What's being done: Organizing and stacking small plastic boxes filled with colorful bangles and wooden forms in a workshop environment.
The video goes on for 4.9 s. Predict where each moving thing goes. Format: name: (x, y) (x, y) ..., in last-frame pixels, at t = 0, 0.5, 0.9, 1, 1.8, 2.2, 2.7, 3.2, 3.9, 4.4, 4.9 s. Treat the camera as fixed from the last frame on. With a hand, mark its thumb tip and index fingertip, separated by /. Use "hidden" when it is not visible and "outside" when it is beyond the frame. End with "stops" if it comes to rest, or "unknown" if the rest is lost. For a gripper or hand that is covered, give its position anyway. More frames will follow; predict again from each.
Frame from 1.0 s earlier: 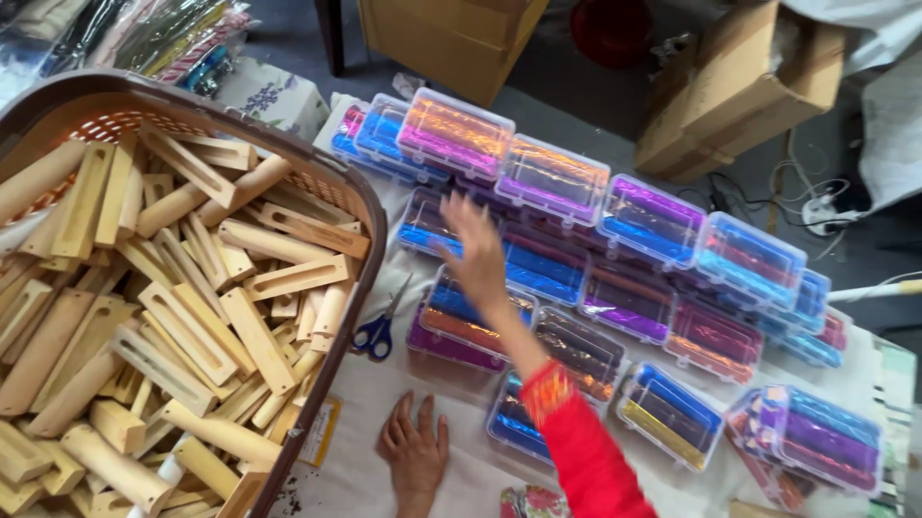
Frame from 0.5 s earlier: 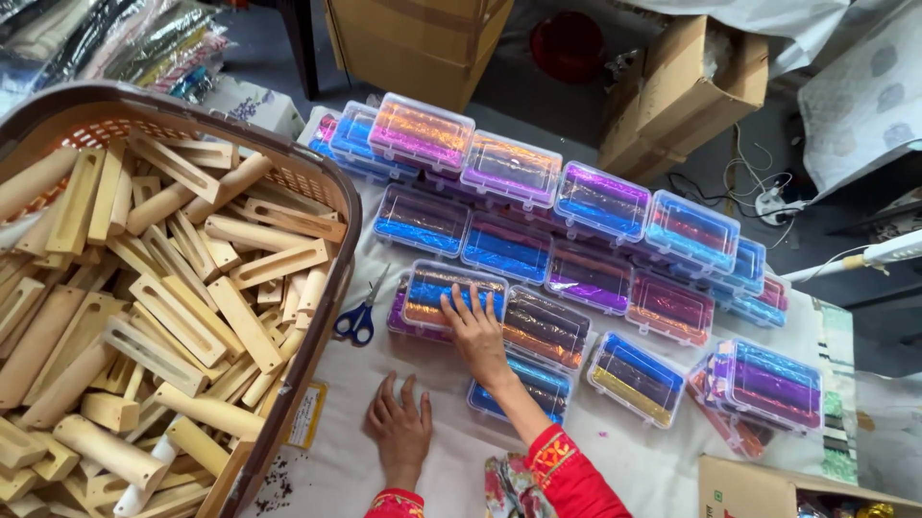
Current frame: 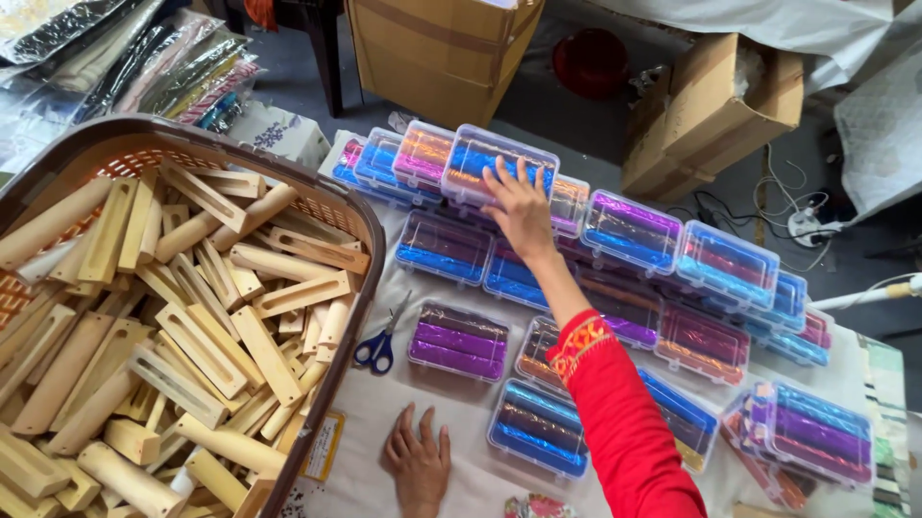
clear box with purple bangles: (458, 342) (458, 342) (463, 345) (465, 342) (604, 199) (594, 203) (602, 205) stops
clear box with blue and black bangles: (540, 427) (540, 427) (540, 427) (540, 427) (540, 427) (540, 427) (546, 428) (657, 365) (701, 237) stops
right hand: (484, 213)/(485, 169) (462, 239)/(483, 190) (465, 374)/(452, 336) (476, 365)/(456, 334) (591, 239)/(592, 208) (586, 250)/(581, 211) (519, 473)/(531, 417) (643, 408)/(651, 373) (680, 265)/(683, 249) (674, 276)/(681, 254) (638, 440)/(682, 409)

